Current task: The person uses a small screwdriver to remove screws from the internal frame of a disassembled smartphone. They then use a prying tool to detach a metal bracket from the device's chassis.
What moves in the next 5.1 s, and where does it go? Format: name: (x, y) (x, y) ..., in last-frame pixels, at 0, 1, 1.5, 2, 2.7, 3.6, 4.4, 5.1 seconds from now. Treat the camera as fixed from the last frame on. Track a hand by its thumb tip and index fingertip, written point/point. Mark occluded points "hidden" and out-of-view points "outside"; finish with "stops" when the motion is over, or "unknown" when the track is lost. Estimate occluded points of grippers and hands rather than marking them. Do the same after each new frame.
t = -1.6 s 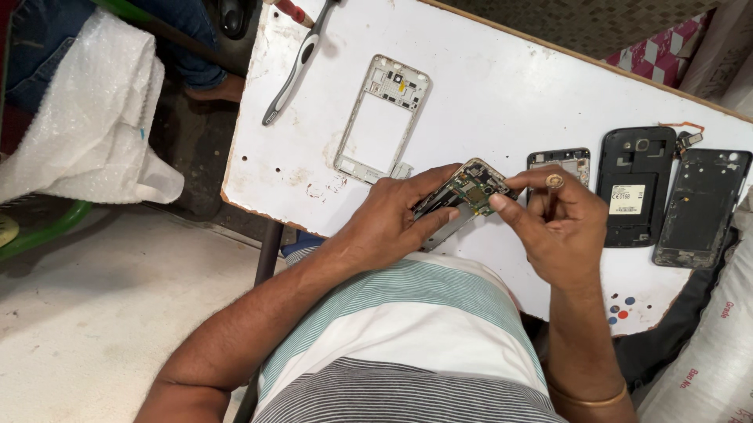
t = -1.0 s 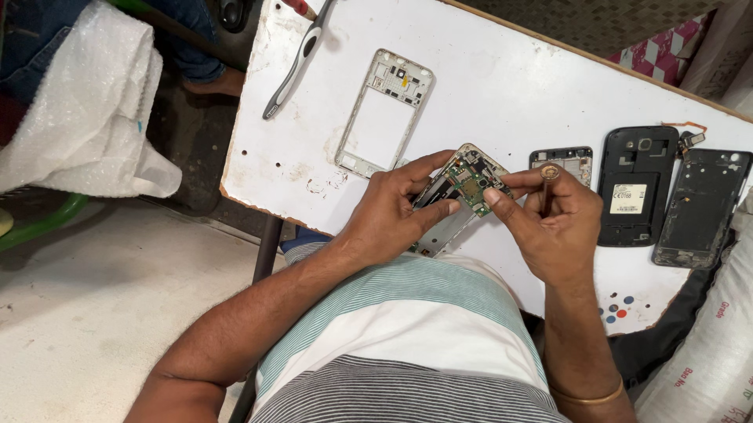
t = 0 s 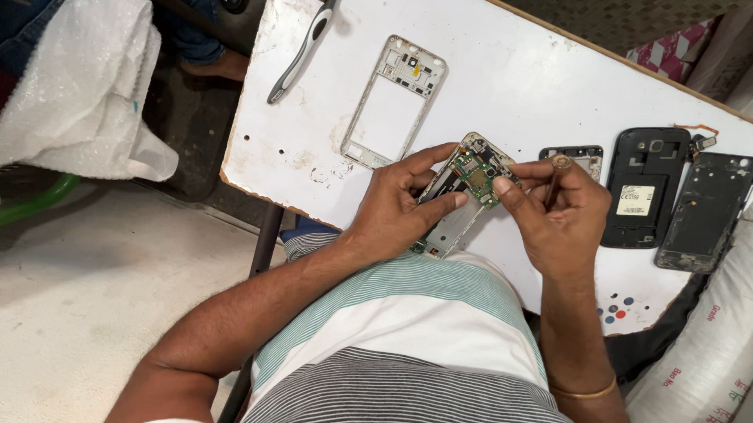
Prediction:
small copper-colored screwdriver: (557, 176) (555, 169) (553, 176) (552, 179) (556, 173) (577, 173) (499, 198) (523, 194)
left hand: (463, 201)/(460, 144) (456, 210)/(457, 157) (460, 208)/(462, 157) (459, 210)/(459, 158) (459, 213)/(463, 158) (449, 201)/(451, 153) (451, 203)/(459, 156) (455, 209)/(465, 170)
right hand: (503, 182)/(515, 172) (504, 180)/(513, 172) (506, 185)/(517, 176) (506, 186)/(516, 176) (505, 184)/(516, 175) (560, 169)/(541, 170) (476, 188)/(475, 169) (499, 185)/(490, 174)

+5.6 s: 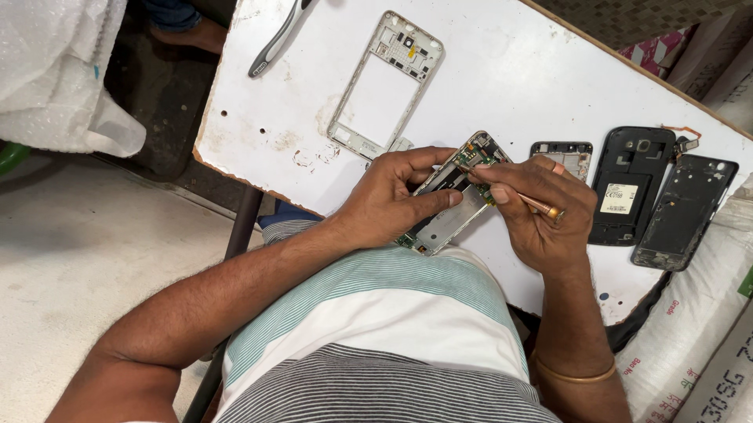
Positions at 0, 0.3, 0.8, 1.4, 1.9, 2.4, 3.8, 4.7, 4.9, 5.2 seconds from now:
opened smartphone chassis with green circuit board: (456, 193) (455, 193) (455, 192) (450, 191) (452, 190) (467, 183) (470, 191) (470, 190) (473, 195) (475, 183)
small copper-colored screwdriver: (518, 195) (508, 200) (513, 199) (471, 209) (459, 208) (552, 177) (558, 212) (552, 212) (561, 204) (551, 213)
left hand: (456, 201)/(469, 166) (456, 198)/(468, 161) (454, 198)/(466, 159) (445, 183)/(461, 145) (441, 188)/(448, 132) (450, 188)/(456, 131) (449, 195)/(463, 144) (458, 185)/(465, 142) (464, 192)/(469, 146) (466, 181)/(471, 132)
right hand: (491, 183)/(486, 170) (480, 186)/(479, 173) (488, 187)/(488, 173) (450, 196)/(452, 178) (445, 198)/(447, 179) (529, 165)/(543, 150) (529, 194)/(544, 196) (516, 200)/(534, 184) (523, 193)/(541, 177) (517, 196)/(534, 182)

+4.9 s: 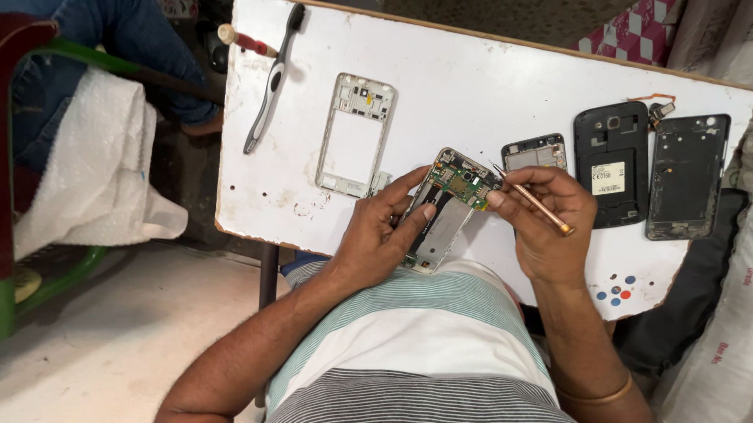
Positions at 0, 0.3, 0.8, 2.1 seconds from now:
small copper-colored screwdriver: (533, 200) (526, 210) (490, 188) (491, 200)
right hand: (494, 196)/(507, 177) (490, 201)/(503, 184) (457, 197)/(483, 157) (463, 199)/(474, 172)

